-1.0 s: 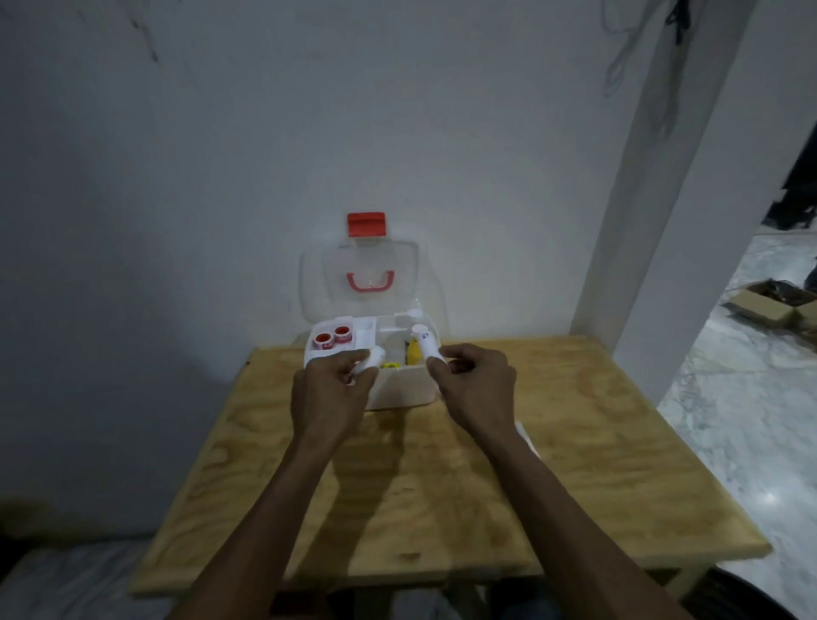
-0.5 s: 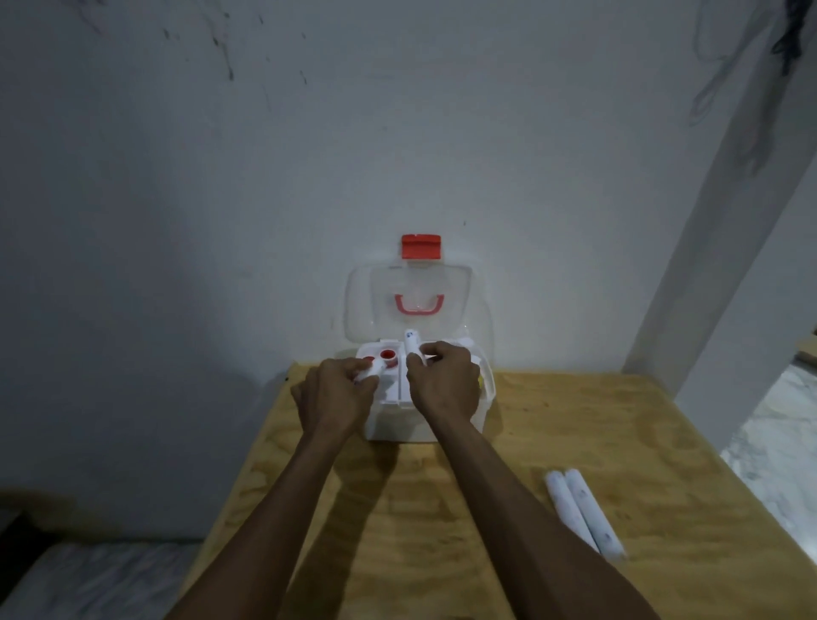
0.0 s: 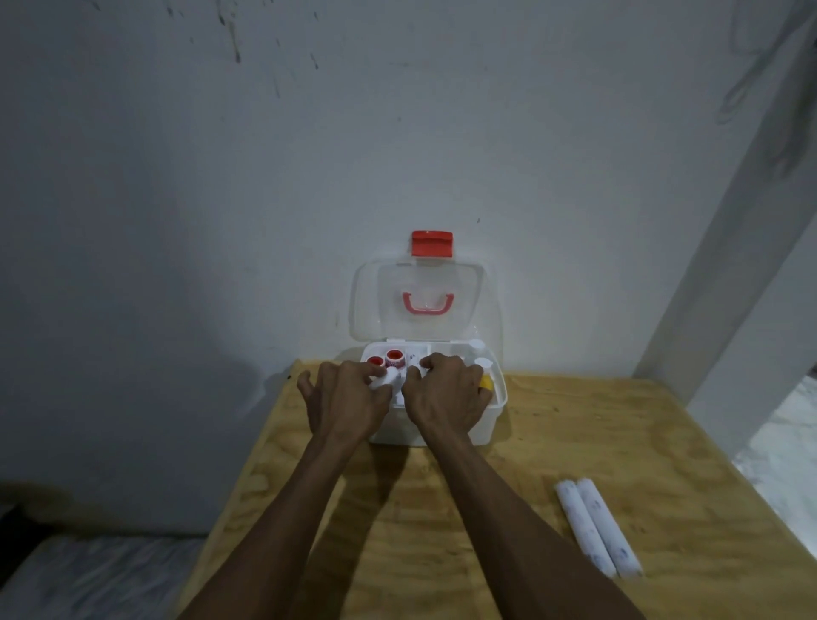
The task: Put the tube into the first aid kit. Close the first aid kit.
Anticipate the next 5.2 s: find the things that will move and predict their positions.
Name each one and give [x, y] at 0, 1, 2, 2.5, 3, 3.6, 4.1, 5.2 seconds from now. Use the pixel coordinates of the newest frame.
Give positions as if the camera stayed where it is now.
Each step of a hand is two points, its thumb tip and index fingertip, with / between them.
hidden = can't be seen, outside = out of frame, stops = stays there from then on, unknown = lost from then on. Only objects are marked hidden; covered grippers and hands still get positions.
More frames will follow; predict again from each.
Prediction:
white wrapped tube: [583, 527] [583, 527] [584, 537] [552, 466] [470, 363] [469, 388] stops
white wrapped tube: [610, 527] [610, 527] [640, 528] [603, 468] [522, 363] [499, 388] [492, 394] [489, 394]
left hand: [390, 377]/[374, 367] [497, 409]/[484, 395] [601, 509]/[582, 490] [557, 444]/[557, 420] [469, 347]/[463, 331] [478, 389]/[474, 376] [476, 390]/[474, 371] [379, 277]/[357, 275]
right hand: [416, 362]/[430, 357] [559, 413]/[562, 403] [605, 488]/[602, 477] [599, 435]/[595, 415] [522, 341]/[526, 326] [496, 384]/[500, 371] [497, 384]/[500, 374] [493, 280]/[505, 271]

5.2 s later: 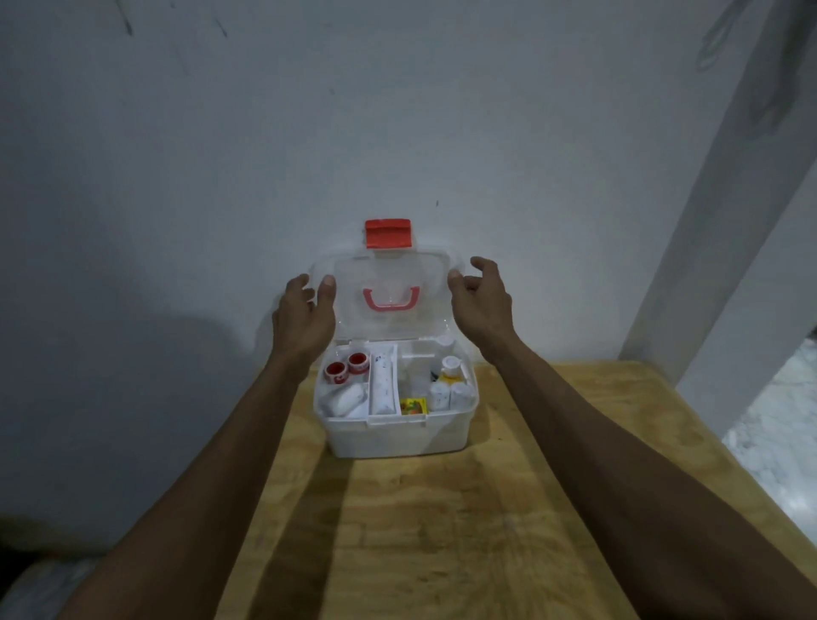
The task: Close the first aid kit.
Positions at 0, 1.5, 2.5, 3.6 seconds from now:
clear first aid kit lid with red handle and latch: [388, 294] [396, 370] [394, 379] [390, 346]
left hand: [328, 276]/[307, 274] [346, 387]/[322, 355] [385, 421]/[334, 360] [377, 380]/[337, 329]
right hand: [456, 269]/[471, 258] [451, 386]/[461, 360] [407, 414]/[444, 355] [398, 379]/[437, 330]

